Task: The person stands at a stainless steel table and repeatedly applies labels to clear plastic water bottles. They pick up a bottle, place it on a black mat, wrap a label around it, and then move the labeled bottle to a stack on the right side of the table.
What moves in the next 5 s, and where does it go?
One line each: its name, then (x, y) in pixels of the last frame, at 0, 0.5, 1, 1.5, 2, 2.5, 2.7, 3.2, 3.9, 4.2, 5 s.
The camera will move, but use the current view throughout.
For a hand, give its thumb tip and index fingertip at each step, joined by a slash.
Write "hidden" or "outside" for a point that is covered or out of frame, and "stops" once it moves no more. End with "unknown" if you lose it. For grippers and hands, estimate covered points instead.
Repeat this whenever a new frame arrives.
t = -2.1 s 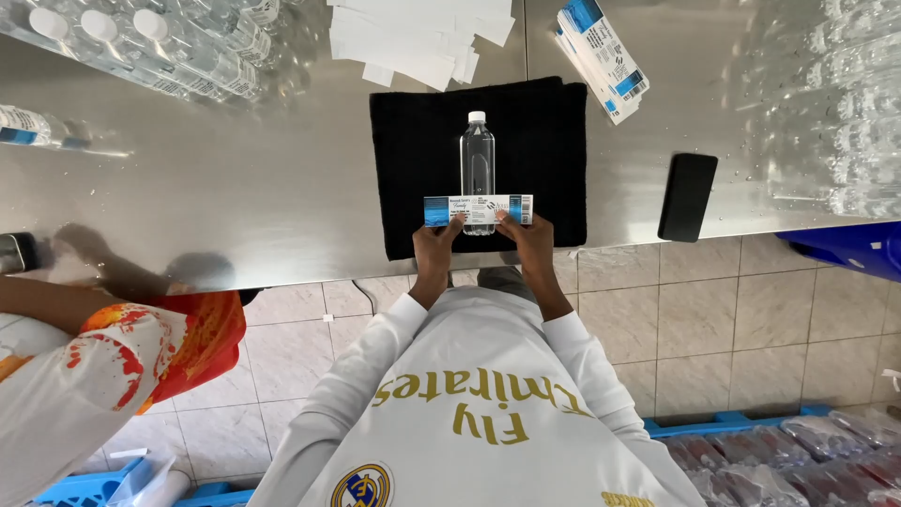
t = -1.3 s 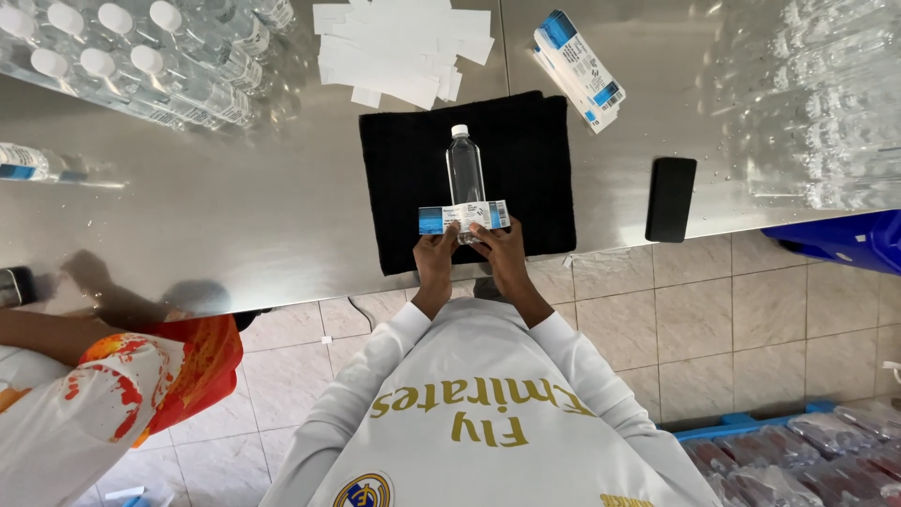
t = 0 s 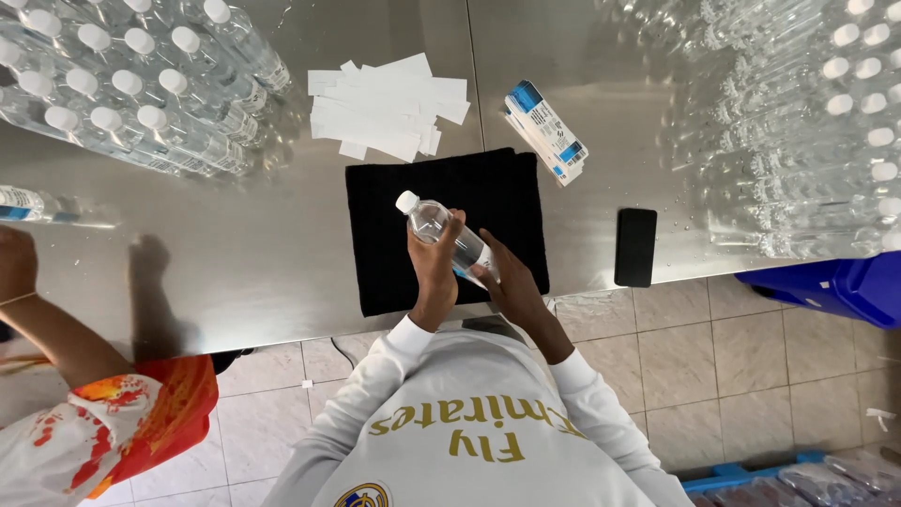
clear water bottle with white cap: (448, 237) (510, 230) (500, 251) (440, 270) (391, 268) (291, 244) (227, 206) (166, 183) stops
blue and white bottle label: (477, 263) (470, 241) (462, 254) (411, 277) (370, 276) hidden hidden hidden hidden hidden hidden
clear water bottle with white cap: hidden hidden hidden hidden hidden hidden hidden hidden (772, 127) (735, 154) (464, 228)
left hand: (468, 209)/(440, 206) (513, 253)/(477, 204) (470, 265)/(456, 232) (435, 285)/(417, 254) (401, 283)/(375, 253) (311, 242)/(268, 235) (258, 208)/(210, 218) (235, 204)/(170, 210) (450, 232)/(441, 209) (434, 246)/(424, 227) (350, 274)/(342, 257)
right hand: (470, 266)/(481, 230) (496, 231)/(507, 220) (465, 258)/(494, 227) (408, 294)/(418, 251) (359, 298)/(368, 257) (342, 294)/(337, 252) (386, 292)/(383, 258) (512, 224)/(522, 201) (760, 117)/(799, 130) (720, 157)/(759, 159) (462, 225)/(474, 236)

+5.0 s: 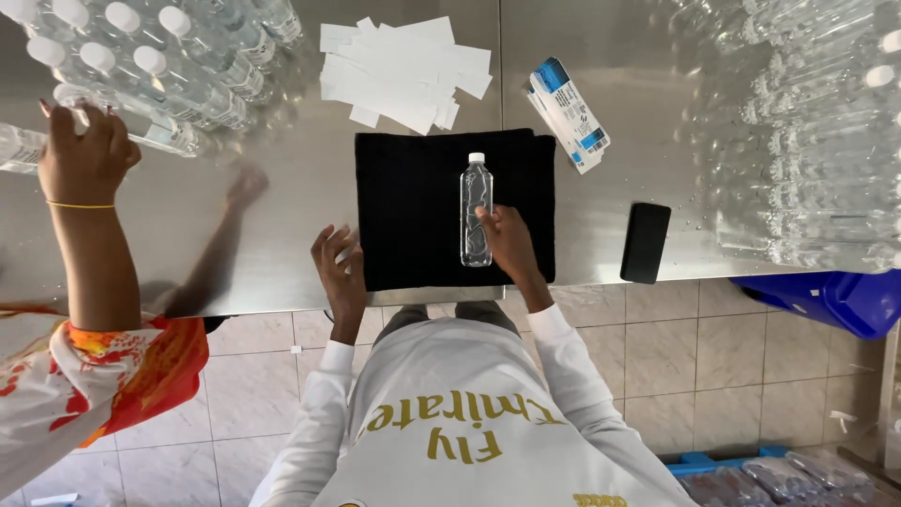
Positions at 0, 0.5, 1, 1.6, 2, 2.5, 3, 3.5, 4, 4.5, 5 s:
clear water bottle with white cap: (477, 211) (406, 212) (404, 210) (397, 213) stops
blue and white bottle label: (570, 108) (570, 108) (577, 118) (500, 187) (485, 207) (475, 226) (440, 229) (465, 230) (489, 223) (520, 179) (588, 172)
white label backing strip: hidden hidden hidden hidden hidden hidden hidden hidden hidden (446, 173) (407, 107)
left hand: (355, 250)/(348, 231) (403, 235)/(379, 212) (409, 223)/(386, 201) (447, 176)/(449, 171) (442, 196)/(438, 190) (469, 225)/(471, 217) (388, 189)/(388, 179) (463, 214)/(457, 194) (491, 228)/(487, 202) (423, 155)/(421, 156) (434, 130)/(432, 114)
right hand: (475, 209)/(485, 220) (559, 179)/(562, 154) (588, 161)/(585, 149) (542, 215)/(553, 208) (523, 222)/(532, 205) (467, 235)/(476, 217) (483, 274)/(484, 266) (485, 226)/(484, 219) (491, 216)/(489, 211) (551, 196)/(547, 192) (593, 190)/(590, 182)

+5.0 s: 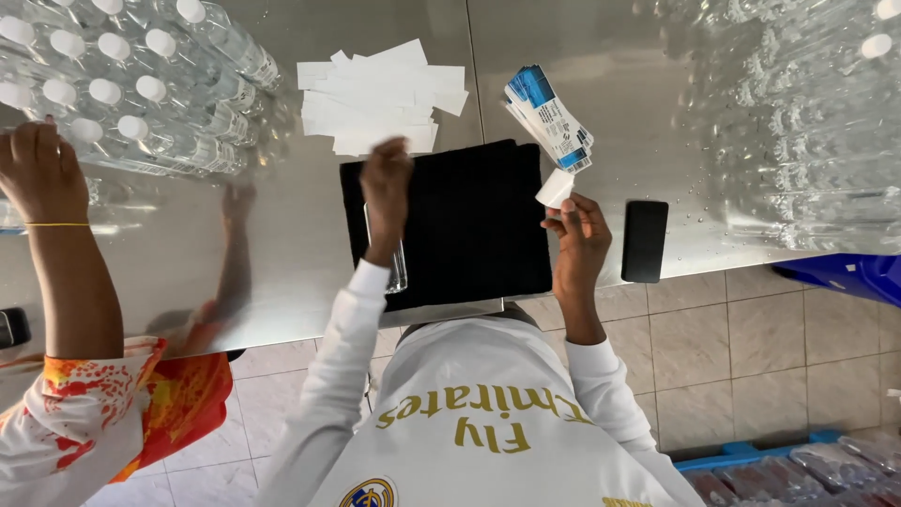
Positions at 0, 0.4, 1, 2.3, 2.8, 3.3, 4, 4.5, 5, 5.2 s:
clear water bottle with white cap: (387, 239) (387, 239) (381, 243) (388, 235) (388, 235) (406, 235) (404, 266) (438, 256) (490, 261) (465, 289)
blue and white bottle label: (556, 189) (434, 211) (382, 244) (394, 270) (396, 267) (431, 262) (439, 285) (459, 284) (450, 256) (432, 280)
left hand: (409, 157)/(405, 142) (424, 234)/(412, 204) (359, 253)/(354, 235) (376, 272)/(372, 272) (383, 267)/(376, 269) (380, 262)/(378, 261) (404, 240)/(387, 239) (462, 264)/(417, 224) (449, 275)/(437, 249) (450, 279)/(428, 251)
right hand: (568, 204)/(566, 194) (427, 263)/(420, 241) (446, 249)/(444, 245) (411, 271)/(415, 266) (409, 273)/(414, 268) (420, 283)/(452, 252) (421, 287)/(442, 241) (430, 281)/(450, 236) (462, 261)/(490, 231) (429, 315)/(452, 270)

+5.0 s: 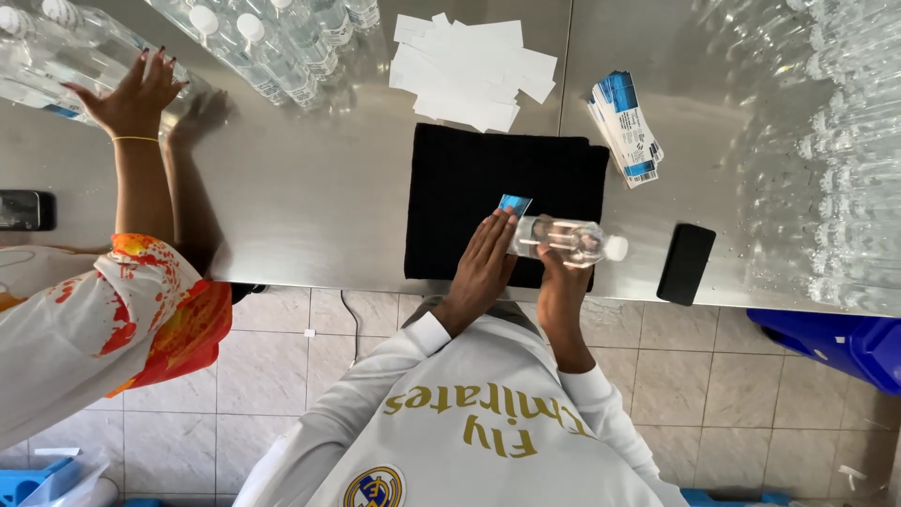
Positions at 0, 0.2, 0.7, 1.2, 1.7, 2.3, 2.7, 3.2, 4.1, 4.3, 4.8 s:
clear water bottle with white cap: (563, 241) (541, 260) (518, 275) (354, 201) (252, 116) (247, 94) stops
blue and white bottle label: (521, 230) (505, 246) (492, 255) (366, 181) (271, 125) (271, 108) stops
clear water bottle with white cap: hidden hidden hidden hidden hidden (844, 142) (758, 177) (560, 215) (452, 218) (477, 216) (505, 205)
left hand: (517, 247)/(517, 218) (516, 252)/(509, 217) (504, 259)/(492, 227) (388, 199)/(338, 196) (258, 113)/(242, 107) (420, 197)/(386, 169) (469, 221)/(449, 193) (461, 220)/(446, 193) (468, 229)/(426, 190) (494, 226)/(450, 183) (522, 215)/(480, 180)
right hand: (537, 234)/(569, 212) (509, 275)/(539, 237) (498, 303)/(515, 265) (462, 264)/(466, 222) (619, 226)/(638, 202) (841, 123)/(879, 152) (735, 180)/(775, 183) (578, 219)/(577, 227) (505, 247)/(545, 196) (507, 243)/(543, 198) (630, 193)/(634, 158)

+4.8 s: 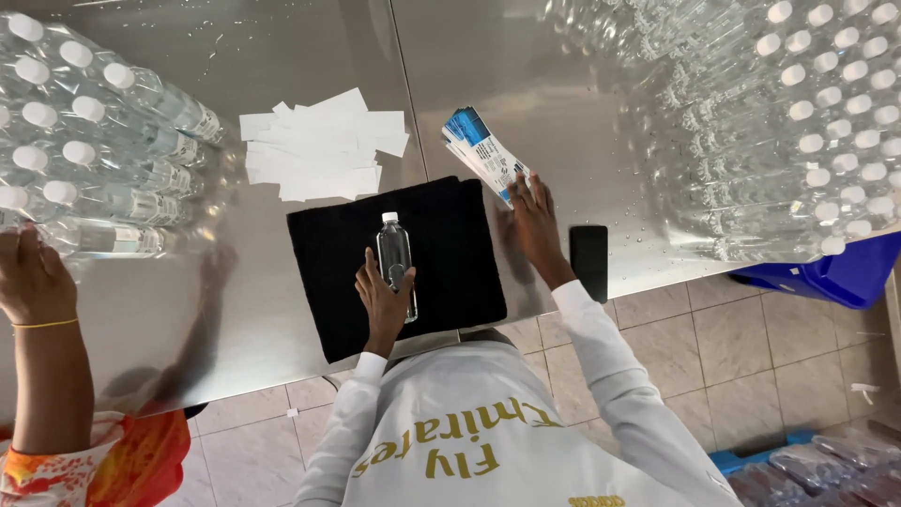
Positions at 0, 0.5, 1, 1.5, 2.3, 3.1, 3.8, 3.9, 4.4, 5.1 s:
blue and white bottle label: (490, 155) (465, 284) (437, 295) (434, 323) (390, 300) (441, 299) (506, 241) (511, 244) (410, 268) (391, 327)
left hand: (414, 271)/(366, 249) (446, 277)/(432, 245) (425, 284)/(427, 272) (415, 287)/(421, 273) (379, 267)/(360, 243) (442, 302)/(451, 278) (262, 148)/(258, 146) (277, 152)/(232, 155) (395, 287)/(398, 260) (398, 319)/(387, 276)
right hand: (520, 215)/(508, 184) (482, 256)/(466, 233) (434, 295)/(443, 270) (451, 287)/(450, 277) (442, 345)/(437, 334) (448, 295)/(444, 293) (547, 256)/(545, 247) (533, 257)/(529, 246) (442, 266)/(424, 256) (404, 312)/(414, 291)

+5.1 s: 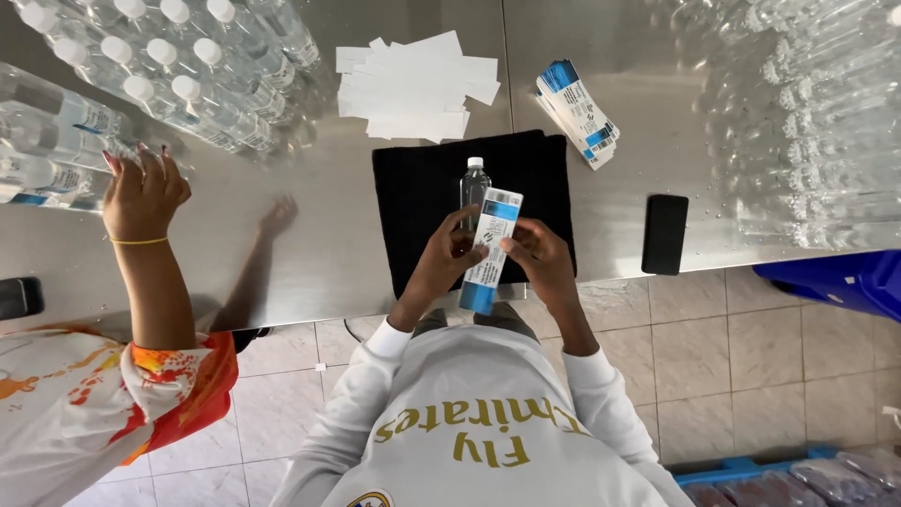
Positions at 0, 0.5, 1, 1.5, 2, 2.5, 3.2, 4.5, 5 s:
clear water bottle with white cap: (474, 208) (474, 208) (474, 208) (474, 208) (475, 211) (478, 208) (446, 218) (556, 261) (502, 285)
blue and white bottle label: (490, 251) (484, 239) (479, 247) (478, 244) (474, 246) (481, 241) (489, 238) (511, 245) (474, 259)
left hand: (488, 249)/(479, 207) (477, 257)/(483, 254) (470, 237)/(458, 256) (472, 235)/(460, 256) (470, 238)/(462, 253) (464, 239)/(446, 232) (470, 194)/(447, 191) (516, 249)/(507, 215) (494, 263)/(479, 231)
right hand: (498, 241)/(505, 224) (504, 236)/(508, 240) (498, 243)/(501, 244) (497, 241)/(500, 242) (486, 240)/(491, 243) (484, 246)/(507, 237) (472, 274)/(486, 231) (509, 275)/(536, 225) (464, 297)/(481, 252)

